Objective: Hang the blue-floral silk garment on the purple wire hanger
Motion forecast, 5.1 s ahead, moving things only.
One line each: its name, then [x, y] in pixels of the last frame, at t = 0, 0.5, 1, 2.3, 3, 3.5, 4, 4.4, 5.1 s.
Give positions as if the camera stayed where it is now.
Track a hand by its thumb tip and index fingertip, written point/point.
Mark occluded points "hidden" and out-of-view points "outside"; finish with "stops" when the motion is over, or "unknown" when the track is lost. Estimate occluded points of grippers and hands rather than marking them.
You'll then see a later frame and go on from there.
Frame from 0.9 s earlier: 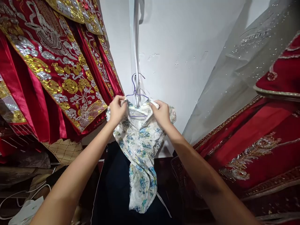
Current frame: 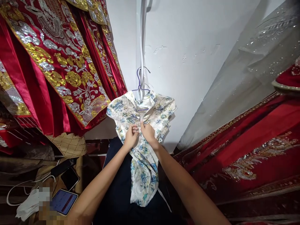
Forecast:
white blue-floral silk garment: [142, 142] [143, 143] [143, 144] [145, 141] [148, 143] [146, 143] [141, 157] [142, 168] [151, 155]
purple wire hanger: [141, 94] [141, 94] [141, 94] [141, 94] [141, 94] [148, 101] [142, 100] stops
left hand: [138, 133]/[137, 128] [141, 133]/[139, 126] [141, 135]/[138, 128] [147, 100]/[145, 103] [146, 128]/[144, 130] [125, 103]/[125, 100] unknown
right hand: [142, 122]/[142, 130] [142, 121]/[143, 127] [146, 128]/[146, 135] [149, 137]/[149, 131] [162, 87]/[160, 90] [198, 120]/[198, 123] [151, 130]/[151, 134] [139, 128]/[136, 134] [152, 115]/[149, 110]

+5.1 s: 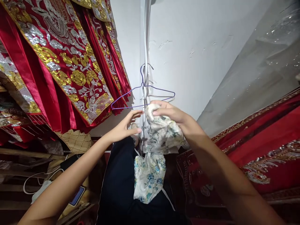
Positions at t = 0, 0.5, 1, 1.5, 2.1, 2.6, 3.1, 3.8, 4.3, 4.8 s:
white blue-floral silk garment: [154, 153] [145, 151] [149, 150] [148, 151] [147, 151] [154, 139] [151, 138] [144, 170] [138, 159] [149, 153]
purple wire hanger: [143, 94] [143, 94] [153, 98] [152, 98] [152, 99] [145, 90] [144, 92] [139, 102] [132, 114] [145, 106]
left hand: [142, 131]/[145, 117] [121, 134]/[119, 138] [117, 116]/[123, 114] [109, 121]/[115, 121] [128, 99]/[133, 98] [121, 97]/[120, 101] [117, 107]/[117, 110] [131, 122]/[128, 110] [134, 115]/[141, 99] [148, 101]/[154, 80]
right hand: [156, 113]/[152, 108] [152, 106]/[150, 105] [165, 109]/[170, 115] [165, 109]/[169, 115] [158, 122]/[157, 116] unknown

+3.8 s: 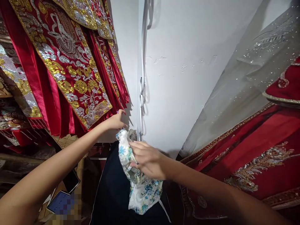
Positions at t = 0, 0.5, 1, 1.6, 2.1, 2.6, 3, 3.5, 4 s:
white blue-floral silk garment: [138, 175] [132, 163] [142, 157] [145, 144] [144, 148] [141, 149] [144, 146] [143, 146] [146, 148]
purple wire hanger: [134, 109] [127, 120] [140, 113] [156, 102] [141, 104] [145, 104] stops
left hand: [127, 128]/[125, 116] [129, 121]/[136, 107] [142, 109]/[148, 90] [146, 95]/[150, 80] [127, 116]/[122, 110] [132, 123]/[131, 123] [144, 152]/[144, 146] [143, 152]/[143, 155] [143, 129]/[142, 123]
right hand: [132, 167]/[128, 163] [150, 130]/[148, 114] [146, 134]/[140, 117] [167, 121]/[165, 104] [156, 119]/[148, 108] [140, 134]/[142, 141] [145, 145]/[146, 155] [143, 144]/[145, 153] [147, 105]/[146, 112]

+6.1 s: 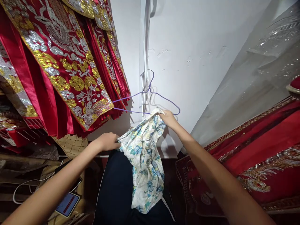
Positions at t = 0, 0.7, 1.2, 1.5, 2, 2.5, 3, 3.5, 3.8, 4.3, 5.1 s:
white blue-floral silk garment: [145, 155] [147, 151] [153, 143] [149, 144] [157, 142] [140, 164] [144, 145] [145, 147] [145, 148] [145, 147] [143, 145]
purple wire hanger: [148, 101] [157, 103] [148, 93] [146, 94] [162, 79] [134, 123] [139, 95] [145, 101] [142, 100] stops
left hand: [120, 144]/[117, 145] [127, 106]/[133, 100] [126, 102]/[125, 99] [126, 100]/[127, 91] [127, 90]/[128, 87] [141, 106]/[140, 116] [123, 98]/[117, 89] [124, 115]/[126, 112] [133, 119]/[133, 119] [130, 122]/[131, 124] [139, 128]/[138, 133]
right hand: [158, 114]/[157, 117] [181, 126]/[169, 116] [182, 112]/[177, 112] unknown

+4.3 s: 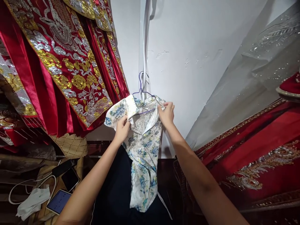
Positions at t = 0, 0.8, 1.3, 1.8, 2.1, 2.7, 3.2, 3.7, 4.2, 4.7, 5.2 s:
white blue-floral silk garment: [143, 147] [142, 144] [143, 144] [143, 141] [142, 142] [143, 143] [142, 139] [144, 143] [140, 143] [144, 154] [139, 163]
left hand: [129, 122]/[130, 124] [137, 128]/[137, 133] [142, 153]/[141, 147] [142, 153]/[142, 151] [142, 154]/[144, 156] [144, 155]/[145, 160] [144, 156]/[142, 163] [143, 104]/[143, 102] [95, 99]/[100, 104] [130, 117]/[131, 120] [139, 122]/[141, 120]
right hand: [159, 106]/[164, 105] [144, 128]/[145, 136] [145, 144]/[145, 155] [142, 152]/[143, 153] [143, 152]/[144, 152] [145, 153]/[143, 153] [151, 112]/[151, 113] [146, 102]/[143, 102] [142, 126]/[141, 127] [141, 129]/[138, 132] [139, 125]/[137, 125]

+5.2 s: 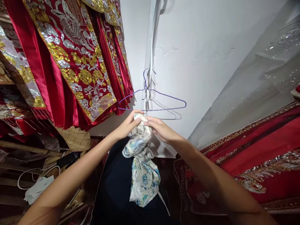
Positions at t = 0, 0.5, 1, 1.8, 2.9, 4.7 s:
white blue-floral silk garment: [142, 159] [149, 156] [148, 152] [146, 150] [146, 149] [149, 140]
purple wire hanger: [149, 99] [149, 99] [149, 99] [149, 99] [149, 99] [146, 91]
left hand: [143, 120]/[145, 118] [148, 134]/[150, 126] [130, 133]/[127, 133] [117, 115]/[119, 115] [111, 107]/[114, 104] [121, 100]/[121, 102]
right hand: [143, 123]/[141, 122] [158, 123]/[153, 119] [165, 106]/[164, 103] [165, 111]/[165, 113] [167, 115]/[168, 116] [187, 101]/[175, 98]

